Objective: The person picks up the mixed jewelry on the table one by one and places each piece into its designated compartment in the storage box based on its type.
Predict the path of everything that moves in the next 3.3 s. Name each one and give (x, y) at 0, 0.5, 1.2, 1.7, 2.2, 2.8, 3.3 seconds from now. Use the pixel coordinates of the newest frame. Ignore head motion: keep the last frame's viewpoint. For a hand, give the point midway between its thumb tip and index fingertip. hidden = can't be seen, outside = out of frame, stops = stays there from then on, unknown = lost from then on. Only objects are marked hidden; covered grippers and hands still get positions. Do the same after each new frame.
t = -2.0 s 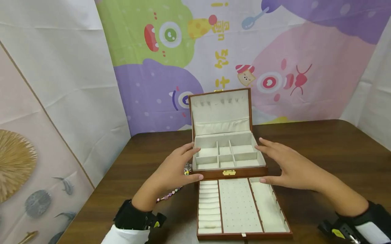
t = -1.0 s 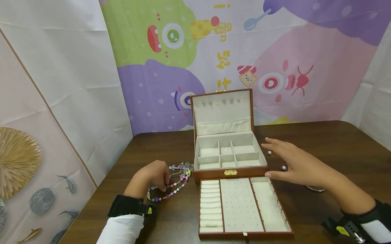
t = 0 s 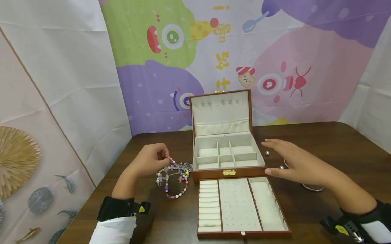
multicolored bead necklace: (176, 180) (182, 159) (202, 135) (207, 136) (224, 137) (226, 131) (207, 127)
left hand: (168, 158) (176, 137) (194, 110) (190, 121) (209, 142) (223, 115) (215, 104)
right hand: (258, 156) (245, 148) (209, 135) (220, 131) (217, 115) (223, 107) (238, 122)

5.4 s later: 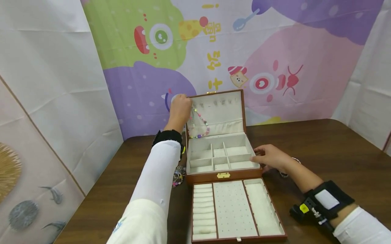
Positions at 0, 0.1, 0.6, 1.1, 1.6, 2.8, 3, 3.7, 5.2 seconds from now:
multicolored bead necklace: (199, 123) (199, 123) (198, 124) (195, 115) (194, 114) (198, 117) (202, 115) (210, 106) (207, 119)
left hand: (187, 105) (185, 106) (187, 108) (200, 131) (203, 130) (199, 108) (202, 102) (209, 100) (210, 119)
right hand: (247, 153) (247, 153) (247, 153) (246, 154) (246, 154) (221, 120) (218, 119) (217, 124) (219, 129)

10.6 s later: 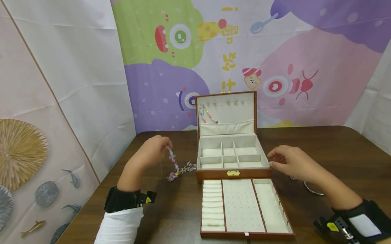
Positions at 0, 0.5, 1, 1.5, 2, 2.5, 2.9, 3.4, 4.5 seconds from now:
silver chain necklace with pastel charms: (172, 165) (173, 162) (164, 168) (163, 161) (171, 157) (200, 172) (227, 166) (228, 152) (258, 126)
left hand: (168, 145) (170, 141) (165, 147) (161, 131) (165, 128) (199, 136) (221, 130) (212, 127) (215, 149)
right hand: (263, 159) (264, 159) (263, 160) (263, 159) (259, 159) (244, 161) (215, 151) (225, 133) (266, 99)

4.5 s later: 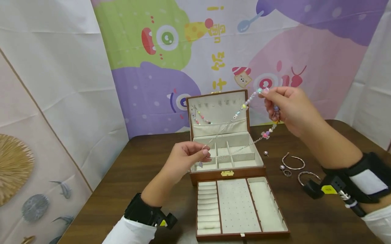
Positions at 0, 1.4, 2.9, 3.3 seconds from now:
silver chain necklace with pastel charms: (243, 127) (229, 150) (237, 135) (237, 120)
left hand: (207, 151) (226, 125) (198, 137) (189, 151)
right hand: (254, 98) (225, 124) (225, 91) (230, 78)

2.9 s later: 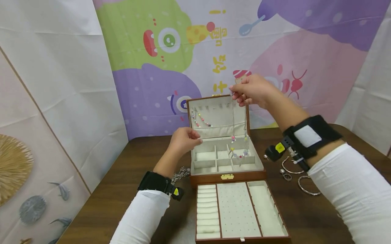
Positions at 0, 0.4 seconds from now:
silver chain necklace with pastel charms: (239, 138) (238, 122)
left hand: (199, 139) (189, 154)
right hand: (227, 94) (231, 80)

